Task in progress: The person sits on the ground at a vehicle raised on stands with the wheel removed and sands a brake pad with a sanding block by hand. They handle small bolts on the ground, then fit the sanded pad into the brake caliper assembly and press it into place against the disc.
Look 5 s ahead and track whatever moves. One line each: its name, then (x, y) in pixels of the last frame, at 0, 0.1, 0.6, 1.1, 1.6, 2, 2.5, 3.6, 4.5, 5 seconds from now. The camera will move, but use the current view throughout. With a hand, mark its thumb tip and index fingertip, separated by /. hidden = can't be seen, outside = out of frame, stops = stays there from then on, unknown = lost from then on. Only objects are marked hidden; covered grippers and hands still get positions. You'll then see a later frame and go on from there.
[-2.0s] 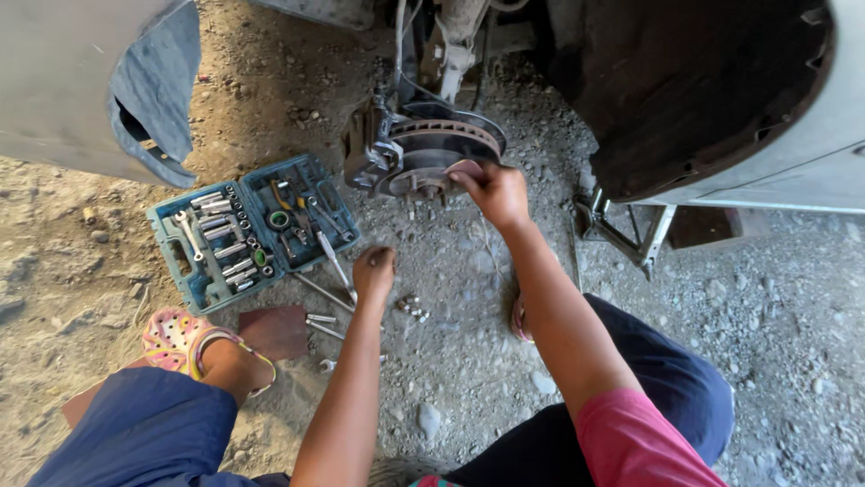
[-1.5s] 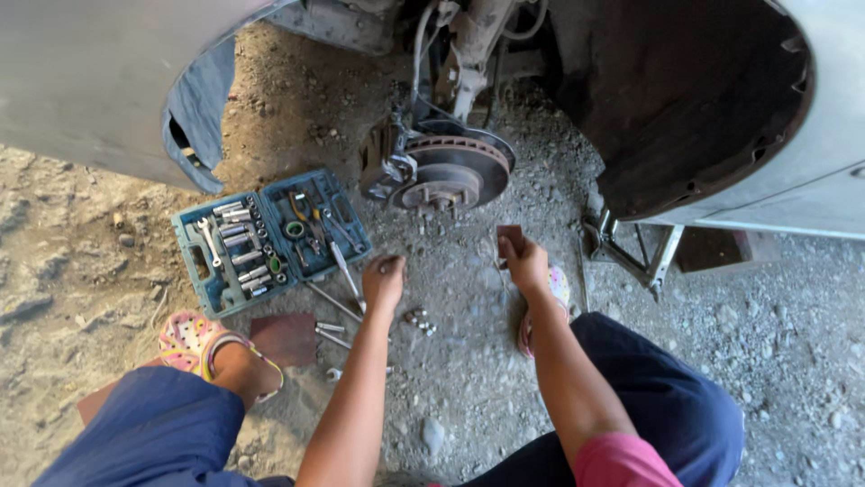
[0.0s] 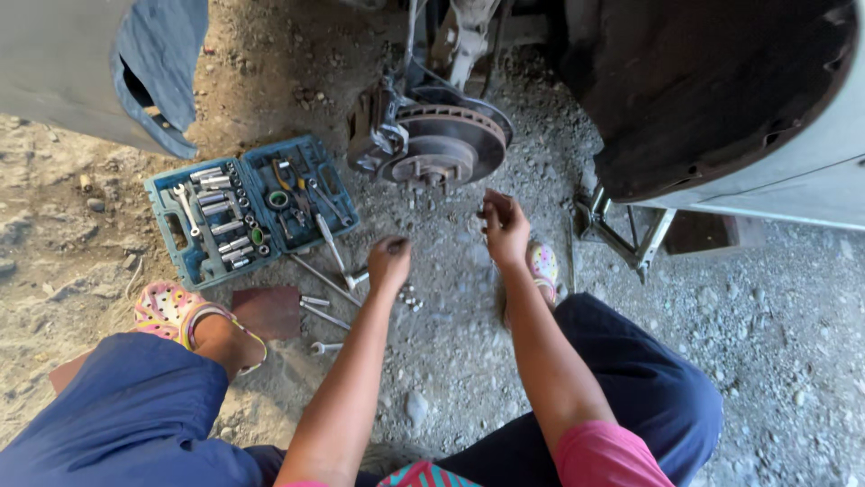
small folded reddish-brown sandpaper: (497, 204) (492, 197) (464, 194) (449, 241) (471, 188) (472, 181) (467, 189) (463, 191) (420, 220) (411, 202)
left hand: (410, 232)/(409, 233) (415, 236)/(413, 238) (398, 240)/(396, 242) (389, 237)/(386, 238) (400, 244)/(401, 245) (391, 245)/(392, 246) (401, 244)/(401, 244) (397, 249)/(397, 250) (412, 222)/(408, 219) (408, 198)/(402, 196)
right hand: (488, 201)/(487, 191) (482, 191)/(480, 181) (464, 179)/(470, 178) (456, 221)/(452, 222) (464, 181)/(473, 183) (463, 178)/(472, 179) (458, 179)/(446, 200) (455, 179)/(453, 179) (411, 224)/(406, 224) (429, 188)/(423, 197)

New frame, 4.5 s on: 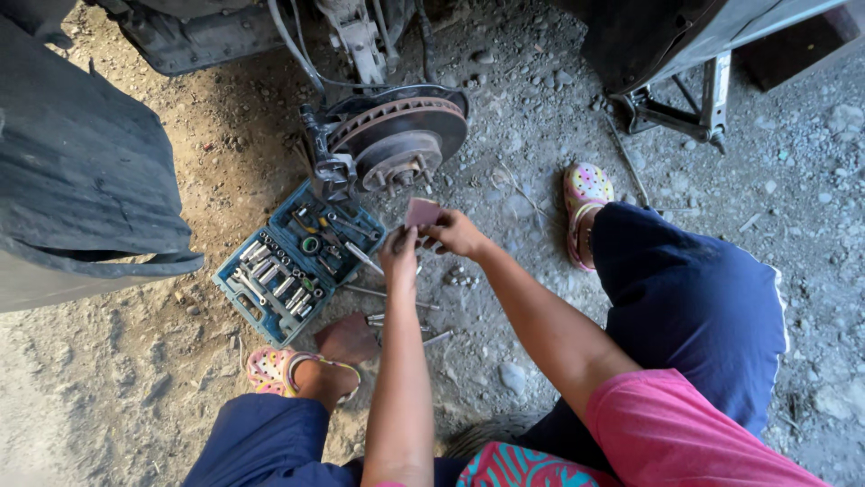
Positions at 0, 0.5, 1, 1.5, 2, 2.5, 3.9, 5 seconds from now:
small folded reddish-brown sandpaper: (423, 214) (406, 201) (412, 199) (412, 203) (417, 214) (405, 211) (419, 224) (410, 231)
left hand: (414, 220)/(413, 217) (402, 199)/(398, 199) (407, 191)/(405, 189) (405, 192)/(403, 192) (410, 205)/(408, 208) (410, 209)/(408, 202) (415, 225)/(415, 218) (400, 214)/(399, 214)
right hand: (414, 223)/(413, 223) (414, 181)/(417, 191) (417, 185)/(426, 197) (417, 185)/(420, 203) (428, 193)/(425, 213) (411, 196)/(418, 208) (413, 214)/(425, 225) (408, 216)/(414, 223)

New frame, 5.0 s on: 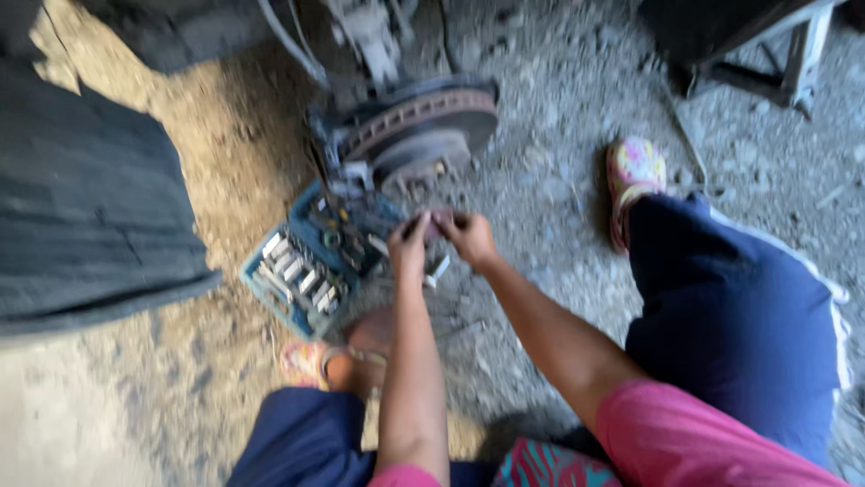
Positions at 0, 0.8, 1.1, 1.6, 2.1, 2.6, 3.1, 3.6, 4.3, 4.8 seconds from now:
small folded reddish-brown sandpaper: (435, 226) (408, 209) (424, 210) (408, 214) (408, 207) (423, 214) (407, 208) (429, 200) (417, 205) (447, 209)
left hand: (424, 209)/(423, 208) (397, 198)/(394, 194) (412, 191)/(411, 192) (400, 208)/(397, 197) (400, 192)/(401, 190) (420, 212)/(420, 207) (400, 193)/(400, 187) (405, 177)/(424, 182) (398, 178)/(411, 182) (425, 202)/(451, 200)
right hand: (433, 211)/(440, 216) (411, 195)/(411, 201) (425, 192)/(426, 206) (412, 205)/(412, 210) (410, 192)/(410, 203) (427, 212)/(432, 221) (406, 192)/(407, 203) (434, 184)/(433, 191) (416, 193)/(425, 200) (451, 203)/(455, 203)

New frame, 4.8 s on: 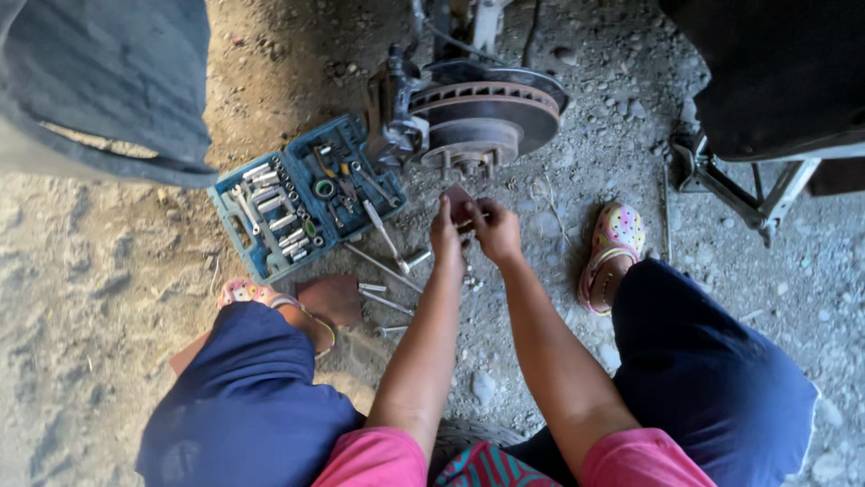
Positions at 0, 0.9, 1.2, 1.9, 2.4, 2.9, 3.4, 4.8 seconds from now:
small folded reddish-brown sandpaper: (458, 203) (438, 175) (455, 189) (458, 180) (485, 201) (452, 183) (473, 214) (517, 179)
left hand: (442, 188)/(463, 197) (442, 170)/(445, 183) (445, 166)/(442, 191) (439, 187)/(441, 224) (435, 204)/(439, 238) (416, 214)/(425, 235) (427, 213)/(436, 228) (444, 220)/(449, 242)
right hand: (466, 199)/(467, 201) (456, 171)/(449, 180) (456, 164)/(446, 162) (470, 166)/(463, 166) (496, 190)/(493, 197) (452, 163)/(447, 170) (475, 194)/(472, 195) (535, 165)/(526, 173)

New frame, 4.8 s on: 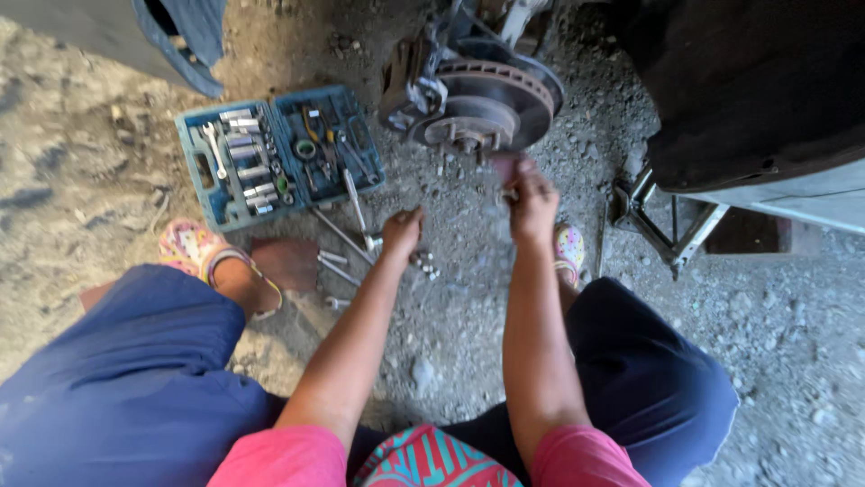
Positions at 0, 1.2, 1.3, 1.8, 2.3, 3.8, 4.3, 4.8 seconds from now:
small folded reddish-brown sandpaper: (506, 166) (528, 136) (506, 115) (507, 111) (509, 107) (517, 162) (537, 123) (520, 141)
left hand: (425, 198)/(426, 219) (437, 189)/(436, 216) (440, 187)/(440, 211) (427, 185)/(430, 206) (423, 178)/(428, 198) (420, 210)/(421, 223) (422, 217)/(421, 232) (419, 218)/(420, 230)
right hand: (525, 157)/(514, 163) (519, 131)/(529, 128) (496, 108)/(505, 106) (542, 123)/(552, 124) (510, 109)/(532, 117) (510, 157)/(521, 165) (542, 135)/(546, 138) (517, 142)/(517, 143)

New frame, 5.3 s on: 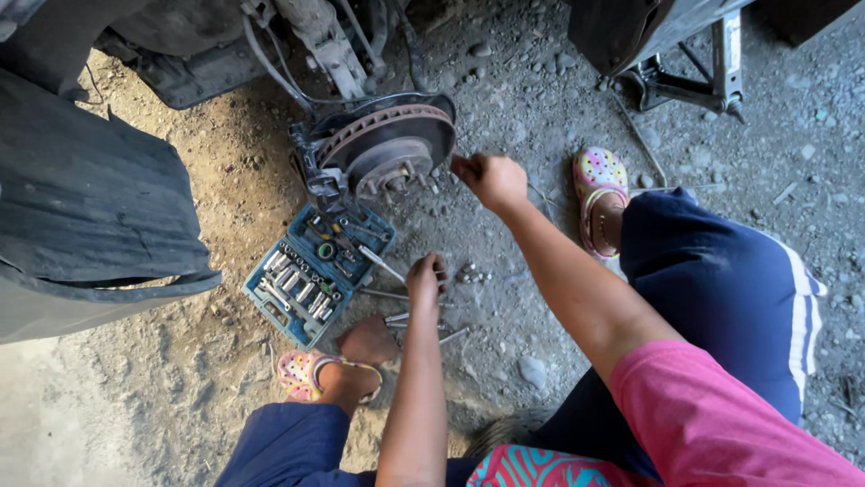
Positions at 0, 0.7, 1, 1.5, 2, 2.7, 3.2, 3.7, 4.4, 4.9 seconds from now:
small folded reddish-brown sandpaper: (461, 166) (420, 110) (402, 108) (387, 125) (490, 139) (318, 154) (336, 135) (364, 127) (345, 154) (373, 129)
left hand: (431, 250)/(439, 257) (432, 252)/(440, 259) (438, 243)/(446, 251) (432, 243)/(441, 250) (432, 233)/(432, 234) (363, 197)/(321, 165) (360, 217)/(314, 166) stops
right hand: (458, 164)/(474, 167) (420, 131)/(412, 113) (425, 131)/(409, 110) (410, 141)/(402, 125) (494, 133)/(494, 128) (345, 171)/(319, 158) (354, 156)/(332, 144) (374, 138)/(361, 130) (351, 161)/(345, 154) (376, 137)/(372, 122)

